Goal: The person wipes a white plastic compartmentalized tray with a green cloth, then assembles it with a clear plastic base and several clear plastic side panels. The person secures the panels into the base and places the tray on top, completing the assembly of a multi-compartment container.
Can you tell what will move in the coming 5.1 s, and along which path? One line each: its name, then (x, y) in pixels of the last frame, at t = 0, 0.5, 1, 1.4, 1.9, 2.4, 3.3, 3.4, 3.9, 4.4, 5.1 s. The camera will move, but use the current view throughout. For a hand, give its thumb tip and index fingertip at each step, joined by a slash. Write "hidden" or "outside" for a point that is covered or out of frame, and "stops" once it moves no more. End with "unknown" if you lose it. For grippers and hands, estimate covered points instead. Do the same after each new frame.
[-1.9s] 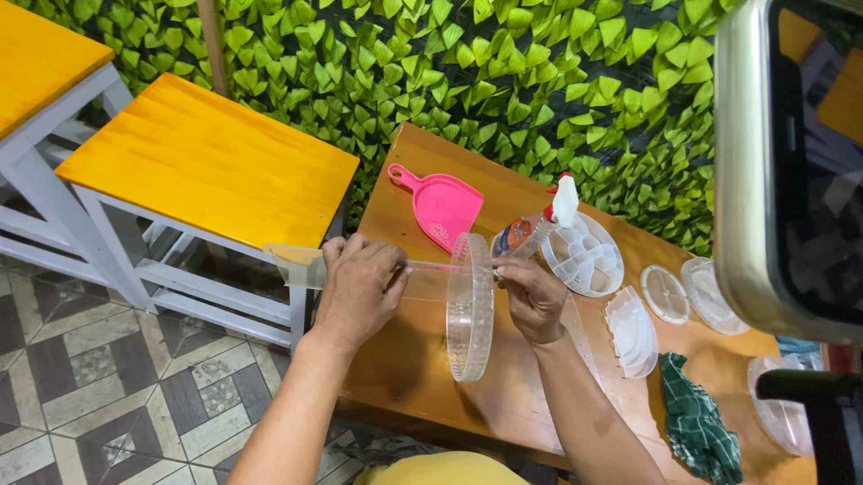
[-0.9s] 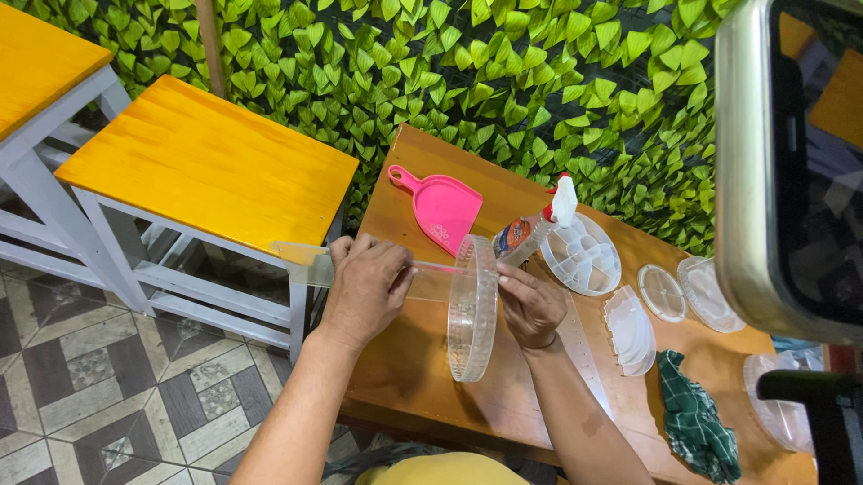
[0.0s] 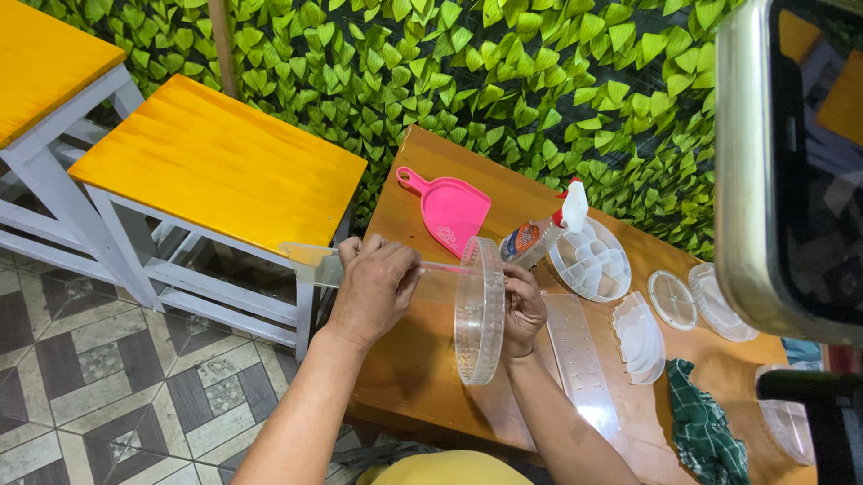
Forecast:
clear round plastic base: (479, 311) (477, 310) (474, 308) (443, 312) (441, 314) (435, 309) (434, 308) (437, 308) stops
clear slotted plastic panel: (577, 361) (577, 361) (577, 361) (577, 361) (577, 361) (568, 356) (563, 371) (565, 373) (569, 365) (550, 349) (572, 348)
clear slotted plastic panel: (367, 271) (363, 270) (362, 227) (439, 224) (466, 242) (457, 235) stops
left hand: (419, 272)/(414, 271) (417, 272)/(410, 269) (470, 287)/(465, 285) (402, 302)/(391, 271) (399, 353)/(394, 312) (432, 378)/(418, 356) (469, 371)/(453, 358) (467, 373)/(454, 358) (500, 392)/(494, 356) (460, 347)/(469, 331) (473, 374)/(481, 362)
right hand: (489, 290)/(499, 285) (518, 279)/(507, 248) (523, 292)/(519, 257) (494, 316)/(490, 301) (489, 319)/(489, 305) (542, 310)/(541, 299) (547, 321)/(568, 292) (557, 318)/(562, 300) (611, 334)/(660, 315) (601, 360)/(595, 332) (539, 347)/(634, 320)

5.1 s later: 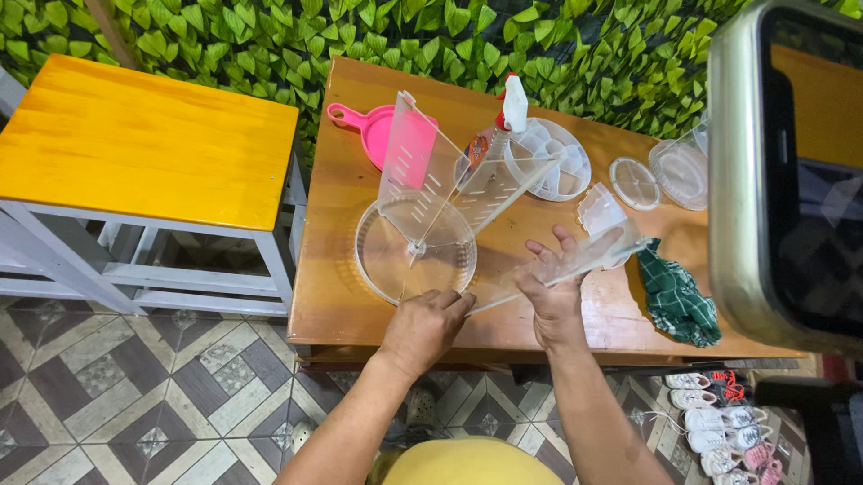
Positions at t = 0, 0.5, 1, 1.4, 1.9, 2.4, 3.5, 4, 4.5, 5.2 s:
clear round plastic base: (415, 249) (411, 258) (433, 260) (434, 260) (432, 257) (431, 256) (453, 265) (468, 251) (478, 236) (458, 249)
clear slotted plastic panel: (553, 269) (566, 261) (552, 248) (513, 244) (509, 241) (497, 236) (439, 166) (407, 183) (407, 189) (321, 232)
clear slotted plastic panel: (417, 172) (414, 176) (434, 210) (433, 217) (432, 214) (423, 186) (368, 204) (371, 234) (371, 235) (310, 288)
left hand: (461, 315)/(467, 301) (382, 312)/(389, 306) (450, 321)/(454, 316) (439, 323)/(436, 318) (437, 321)/(436, 318) (437, 318)/(444, 314) (502, 295)/(495, 289) (503, 259)/(494, 249) (504, 250)/(496, 244) (417, 220)/(421, 216)
right hand: (520, 275)/(609, 226) (566, 270)/(610, 201) (546, 254)/(581, 208) (514, 251)/(540, 208) (500, 253)/(520, 210) (489, 249)/(501, 205) (487, 236)/(477, 218) (485, 217)/(467, 180) (497, 211)/(455, 182) (494, 187)/(494, 145)

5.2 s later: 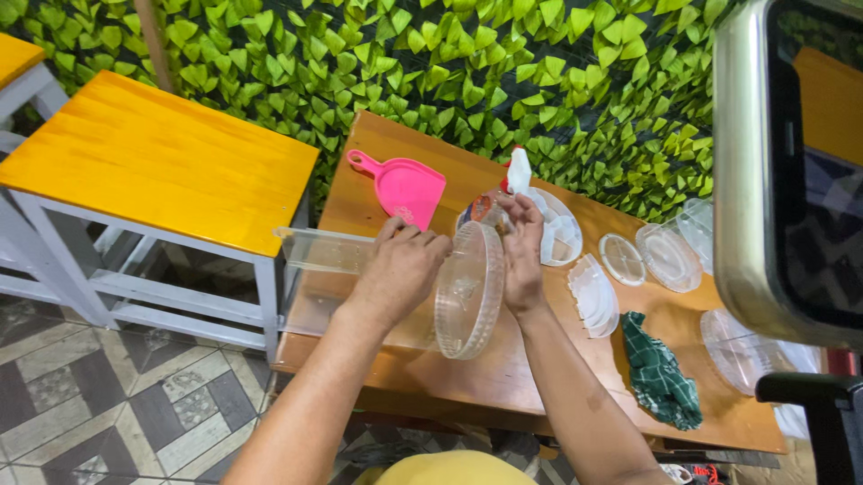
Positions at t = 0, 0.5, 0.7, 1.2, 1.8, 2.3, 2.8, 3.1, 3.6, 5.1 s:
clear round plastic base: (469, 290) (443, 284) (449, 282) (459, 281) (462, 282) (455, 285) (452, 287) (450, 285) (452, 285) (464, 265)
clear slotted plastic panel: (357, 253) (318, 272) (326, 279) (337, 300) (339, 298) (335, 292) (325, 296) (324, 296) (328, 295) (359, 213)
clear slotted plastic panel: (337, 303) (313, 330) (321, 338) (355, 351) (364, 353) (374, 352) (372, 350) (370, 349) (372, 350) hidden
left hand: (437, 257)/(441, 253) (402, 267)/(406, 260) (408, 265)/(413, 258) (414, 266)/(416, 257) (413, 269)/(414, 258) (414, 270)/(419, 255) (412, 269)/(419, 252) (408, 270)/(418, 252) (411, 266)/(420, 253) (442, 288)/(455, 268)
right hand: (509, 236)/(511, 200) (475, 230)/(466, 206) (463, 248)/(458, 226) (431, 221)/(429, 207) (425, 201)/(420, 208) (468, 246)/(472, 237) (469, 250)/(472, 244) (466, 254)/(468, 245) (456, 263)/(470, 249) (499, 266)/(514, 229)

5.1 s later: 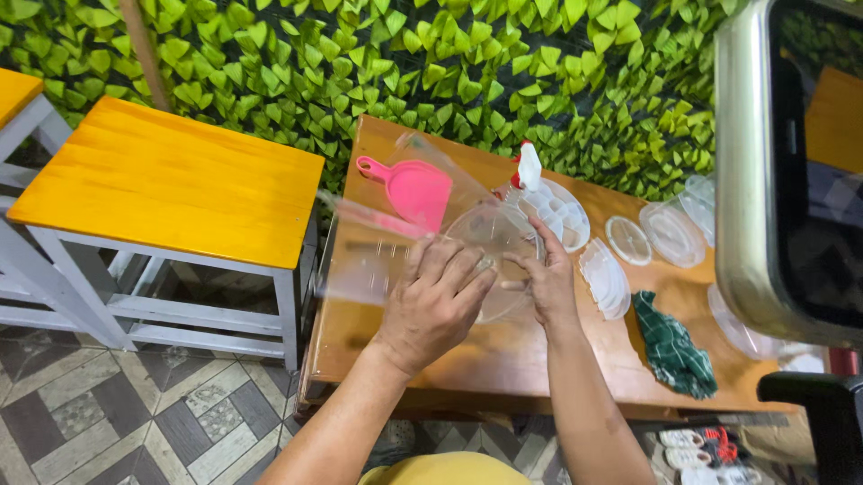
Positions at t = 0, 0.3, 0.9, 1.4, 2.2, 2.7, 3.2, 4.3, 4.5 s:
clear round plastic base: (488, 263) (482, 264) (435, 281) (432, 283) (439, 283) (436, 283) (443, 284) (457, 291) (457, 291)
clear slotted plastic panel: (384, 222) (400, 232) (456, 216) (445, 246) (424, 248) (429, 250) (440, 250) (461, 256) (463, 257)
white round compartment tray: (550, 217) (550, 217) (550, 217) (550, 217) (550, 217) (551, 209) (580, 188) (530, 185) (531, 192)
left hand: (474, 291)/(487, 271) (448, 304)/(438, 297) (426, 293)/(426, 282) (434, 292)/(432, 277) (430, 294)/(411, 273) (428, 299)/(406, 274) (440, 293)/(412, 262) (479, 273)/(463, 237) (473, 265)/(461, 233)
right hand: (519, 259)/(531, 220) (515, 272)/(536, 239) (475, 308)/(494, 287) (487, 289)/(491, 277) (538, 251)/(546, 215) (535, 245)/(531, 230) (563, 232)/(570, 216) (580, 242)/(573, 246) (585, 247)/(580, 251)

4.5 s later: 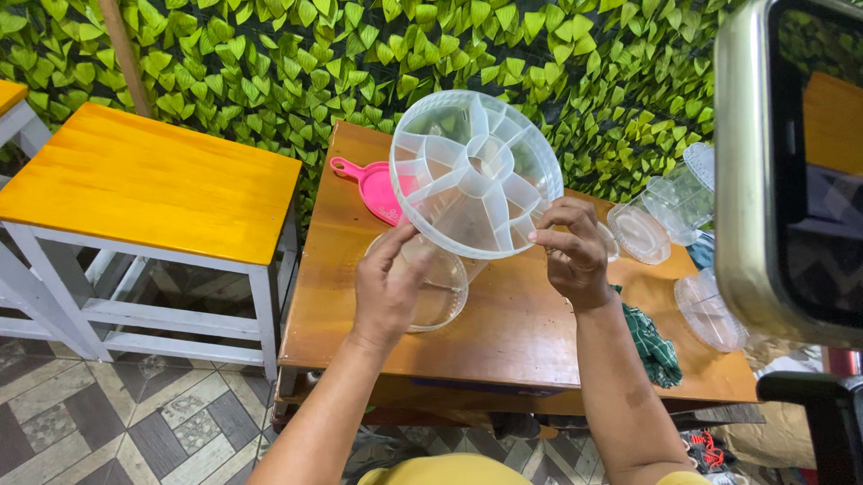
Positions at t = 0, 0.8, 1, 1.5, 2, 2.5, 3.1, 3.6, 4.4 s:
clear round plastic base: (425, 282) (425, 282) (425, 282) (425, 282) (425, 282) (425, 282) (425, 282) (416, 280) (406, 279)
clear slotted plastic panel: (422, 242) (445, 247) (446, 248) (475, 246) stops
white round compartment tray: (476, 174) (494, 179) (489, 184) (486, 184) (457, 183) (436, 176) (421, 184) (424, 180) (446, 175)
left hand: (431, 249)/(421, 222) (442, 251)/(440, 235) (440, 252)/(438, 235) (464, 273)/(450, 265) (523, 252)/(540, 227) (516, 256)/(537, 232) (510, 263)/(526, 237) (517, 270)/(526, 233) (382, 329)/(381, 321)
right hand: (541, 234)/(533, 235) (564, 220)/(565, 223) (561, 224)/(562, 224) (557, 233)/(572, 205) (507, 233)/(507, 210) (498, 233)/(500, 216) (492, 241)/(494, 228) (494, 243)/(493, 226) (452, 295)/(473, 263)

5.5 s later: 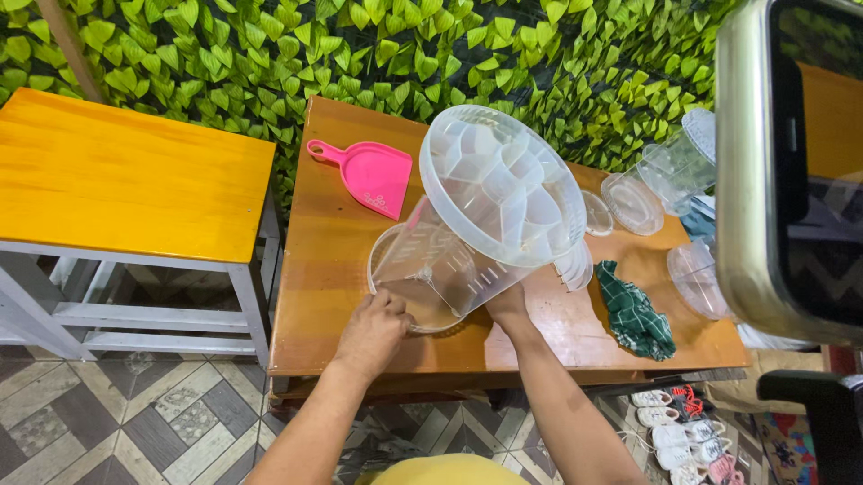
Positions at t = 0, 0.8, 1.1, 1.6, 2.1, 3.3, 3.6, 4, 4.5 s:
left hand: (398, 330)/(403, 327) (439, 225)/(436, 211) (435, 220)/(431, 208) (435, 221)/(404, 187) (536, 271)/(537, 234) (541, 283)/(537, 218) (367, 257)/(335, 229) (351, 270)/(342, 257) (311, 269)/(311, 250)
right hand: (480, 280)/(484, 264) (501, 256)/(496, 219) (508, 259)/(491, 231) (605, 250)/(632, 211) (533, 256)/(544, 239) (531, 252)/(518, 238) (505, 263)/(496, 254) (483, 319)/(486, 327) (337, 294)/(344, 264)

